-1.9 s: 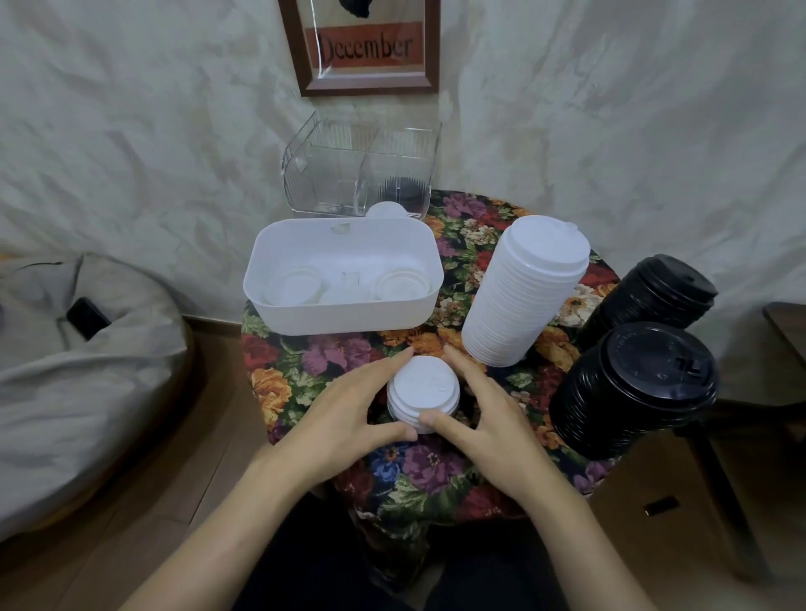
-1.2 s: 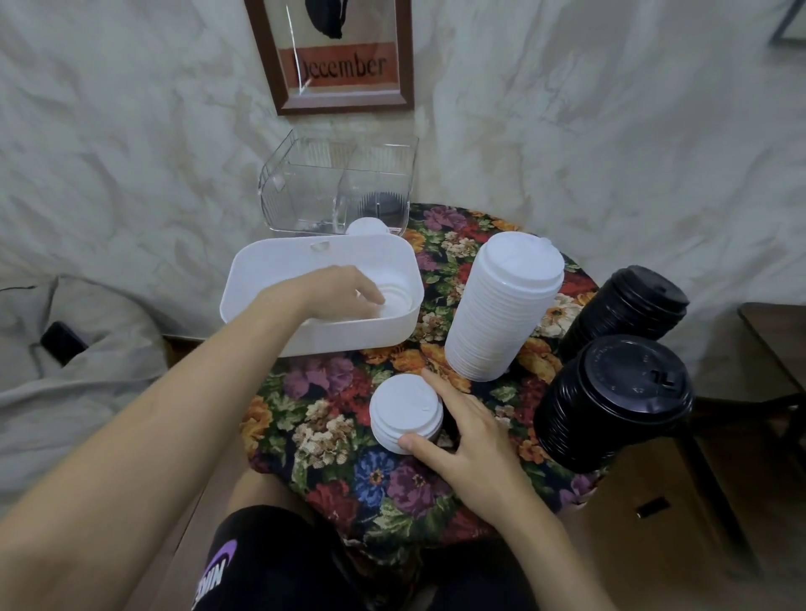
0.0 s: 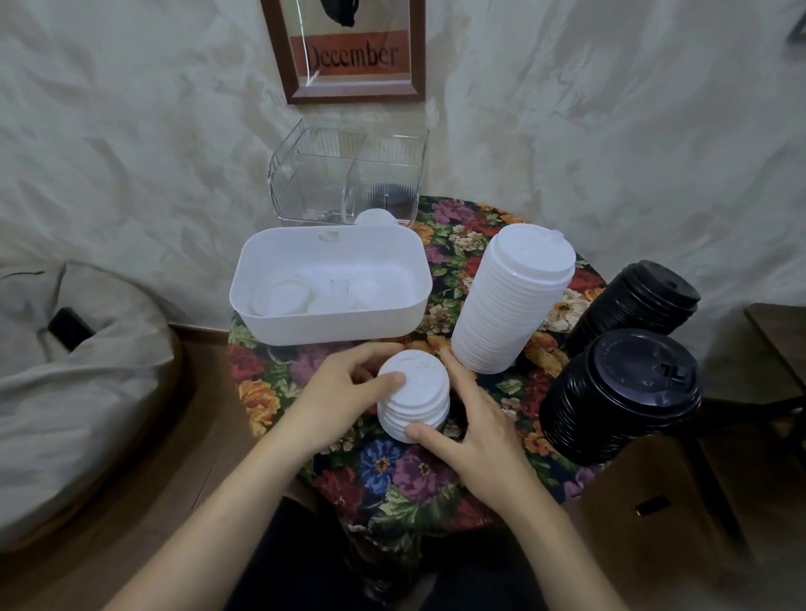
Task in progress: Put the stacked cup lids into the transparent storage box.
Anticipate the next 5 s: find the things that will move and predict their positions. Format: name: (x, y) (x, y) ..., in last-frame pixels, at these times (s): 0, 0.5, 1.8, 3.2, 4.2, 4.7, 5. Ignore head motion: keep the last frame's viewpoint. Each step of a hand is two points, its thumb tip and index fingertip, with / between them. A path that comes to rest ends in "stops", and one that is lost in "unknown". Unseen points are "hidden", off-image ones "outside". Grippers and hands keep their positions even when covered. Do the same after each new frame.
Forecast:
white cup lid: (282, 297) (282, 297) hidden (402, 375) (415, 385) stops
left hand: (401, 372)/(407, 347) (405, 385)/(406, 355) (294, 292)/(291, 300) (401, 374)/(399, 350) (416, 392)/(414, 346) (418, 409)/(411, 346) (416, 413)/(409, 346)
right hand: (408, 425)/(444, 343) (411, 416)/(431, 357) (413, 416)/(434, 354) (411, 418)/(431, 354) (422, 400)/(431, 349) (424, 407)/(431, 352) (423, 410)/(430, 353)

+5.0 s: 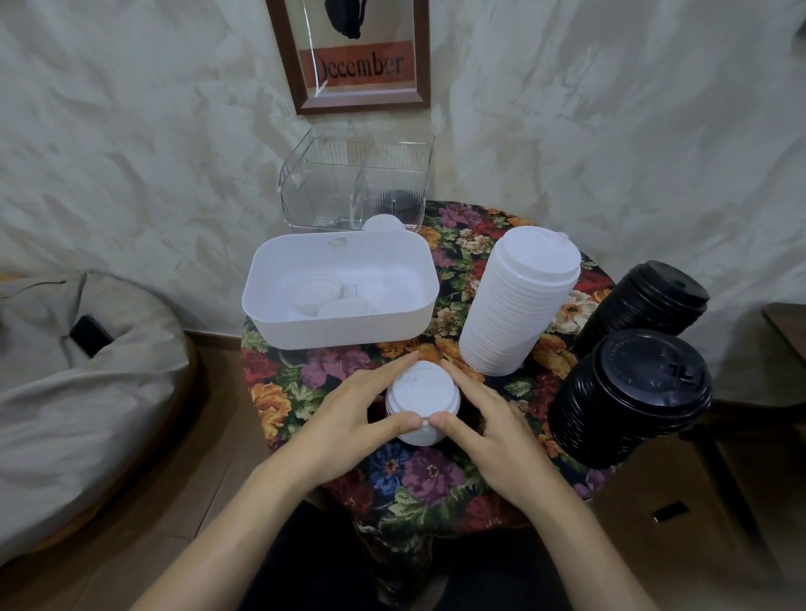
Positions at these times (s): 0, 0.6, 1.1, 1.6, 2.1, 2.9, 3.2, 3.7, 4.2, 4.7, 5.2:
white cup lid: (316, 295) (324, 289) (329, 286) (327, 261) (414, 340) (423, 381) stops
white cup lid: (346, 309) hidden hidden hidden hidden hidden hidden hidden hidden (351, 309) (371, 270)
left hand: (423, 414)/(416, 348) (366, 286)/(375, 285) (308, 303)/(317, 310) (325, 277)/(320, 276) (382, 326)/(395, 306) (414, 377)/(423, 341) (411, 386)/(422, 348) (411, 391)/(419, 346) (408, 363)/(421, 336) (375, 312)/(355, 294) (362, 245)/(369, 239)
right hand: (430, 411)/(438, 355) (421, 414)/(435, 361) (423, 414)/(436, 359) (424, 414)/(436, 359) (424, 414)/(437, 356) (421, 418)/(441, 344) stops

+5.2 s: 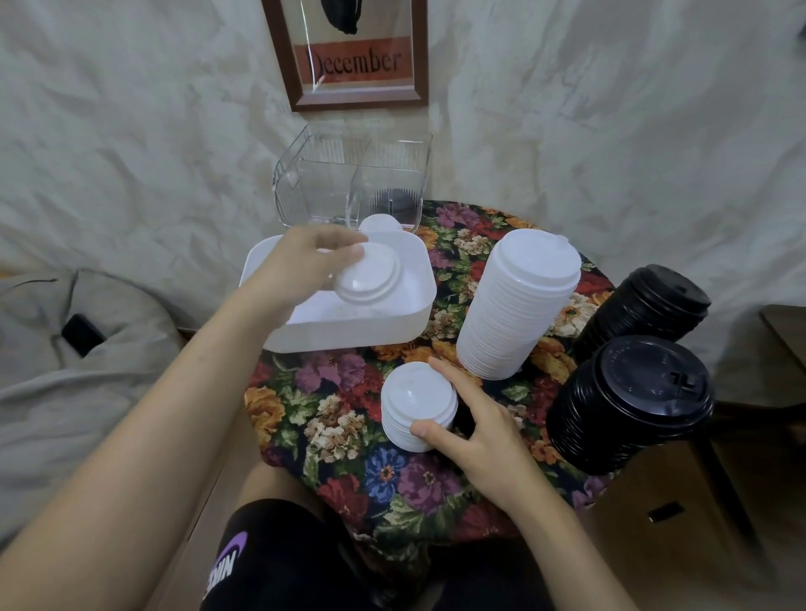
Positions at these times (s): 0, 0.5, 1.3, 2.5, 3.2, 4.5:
white cup lid: (366, 272) (413, 381) (420, 388) stops
white plastic tub: (339, 292) (339, 292) (339, 292) (339, 292) (339, 292) (519, 119)
left hand: (358, 246)/(365, 241) (407, 355)/(415, 345) (412, 368)/(425, 346) (401, 373)/(423, 360) (401, 381)/(408, 347) (503, 155)/(496, 155)
right hand: (413, 423)/(428, 357) (412, 426)/(443, 343) (416, 419)/(434, 356) (409, 420)/(426, 352) stops

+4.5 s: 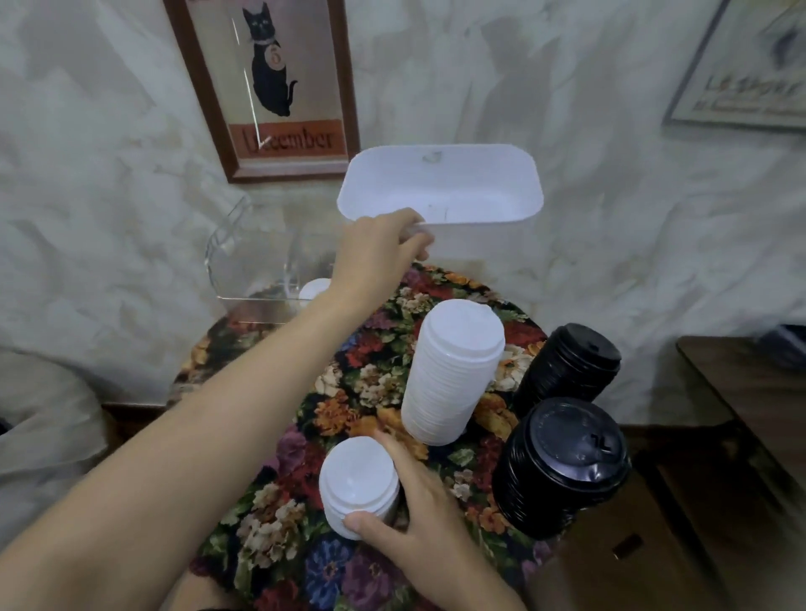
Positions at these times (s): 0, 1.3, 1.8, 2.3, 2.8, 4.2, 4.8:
white cup lid: (359, 471) (359, 471) (358, 470) (356, 473) (349, 494) (346, 478) (347, 476)
white plastic tub: (440, 199) (437, 279) stops
left hand: (428, 232)/(423, 230) (374, 345)/(377, 326) (350, 459)/(356, 435) (347, 468)/(350, 445) (343, 498)/(333, 452) (337, 487)/(335, 435) (342, 484)/(337, 436)
right hand: (342, 512)/(366, 427) (345, 511)/(370, 423) (366, 477)/(370, 424) (365, 451)/(366, 444) (336, 488)/(357, 433) (348, 478)/(356, 440) (348, 479)/(360, 447)

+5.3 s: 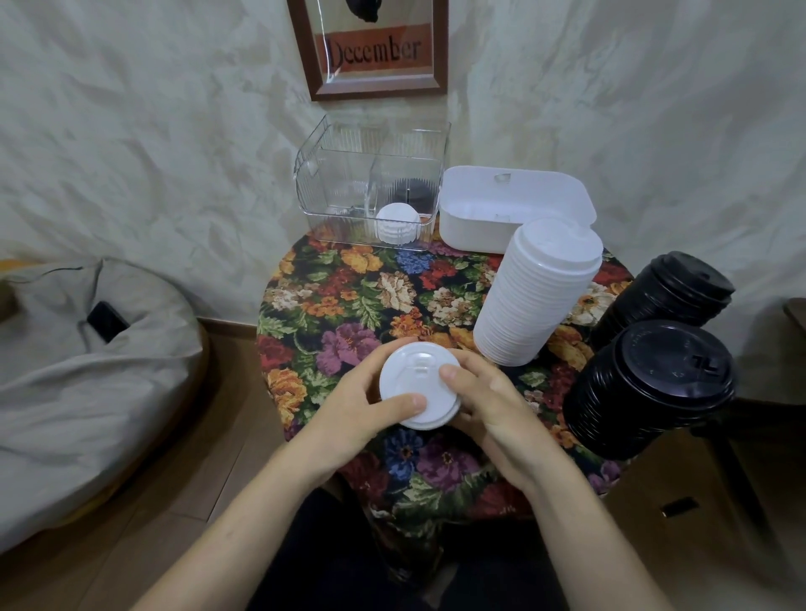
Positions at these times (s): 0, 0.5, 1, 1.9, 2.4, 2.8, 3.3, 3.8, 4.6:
short stack of white cup lids: (419, 387) (420, 367) (411, 360) (374, 304) (367, 263) (370, 234) (378, 163) (393, 119) (400, 174)
white cup lid: (419, 384) (420, 365) (411, 358) (374, 295) (367, 253) (371, 226) (378, 158) (394, 115) (399, 171)
left hand: (427, 397)/(422, 345) (427, 388)/(410, 339) (411, 369)/(403, 327) (370, 301)/(367, 279) (356, 272)/(353, 231) (358, 243)/(355, 205) (365, 180)/(360, 152) (386, 139)/(380, 114) (405, 190)/(382, 162)
right hand: (441, 367)/(426, 359) (438, 352)/(426, 346) (421, 339)/(420, 337) (372, 311)/(393, 275) (370, 281)/(389, 237) (365, 247)/(389, 202) (388, 171)/(407, 149) (408, 129)/(405, 108) (418, 174)/(401, 169)

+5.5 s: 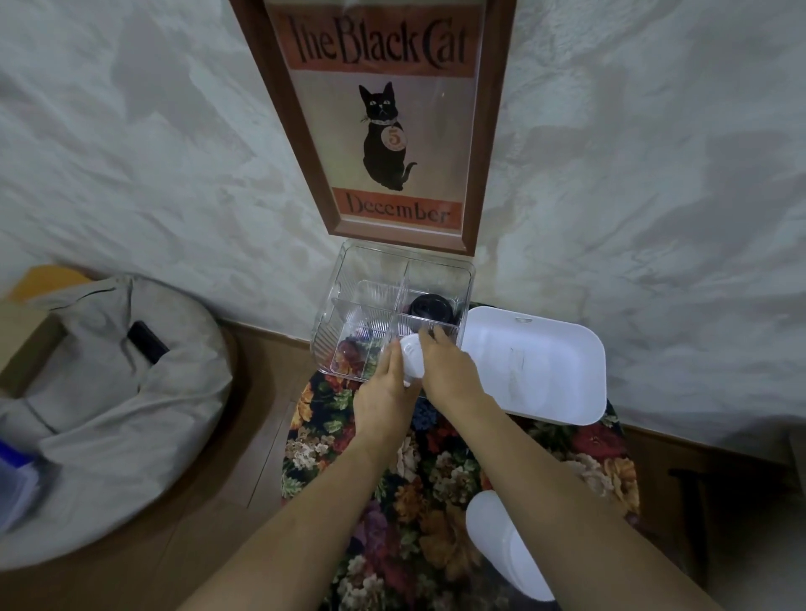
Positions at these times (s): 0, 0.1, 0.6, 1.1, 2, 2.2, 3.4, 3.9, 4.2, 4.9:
tall stack of white cup lids: (506, 542) (506, 542) (506, 542) (506, 542) (506, 542) (506, 542) (506, 542) (520, 540) (513, 543) (510, 523)
left hand: (417, 386)/(395, 342) (410, 382)/(394, 335) (369, 404)/(396, 350) (375, 410)/(393, 357) (379, 395)/(388, 354) (379, 399)/(390, 355) (534, 514)/(498, 452) (536, 548)/(515, 507) (518, 547)/(502, 505) (488, 502)/(473, 504)
right hand: (425, 375)/(423, 329) (427, 379)/(423, 336) (419, 373)/(424, 337) (425, 365)/(432, 336) (415, 369)/(419, 343) (421, 381)/(426, 344) (548, 524)/(567, 469) (546, 538)/(546, 493) (521, 570)/(523, 501) (522, 538)/(523, 491)

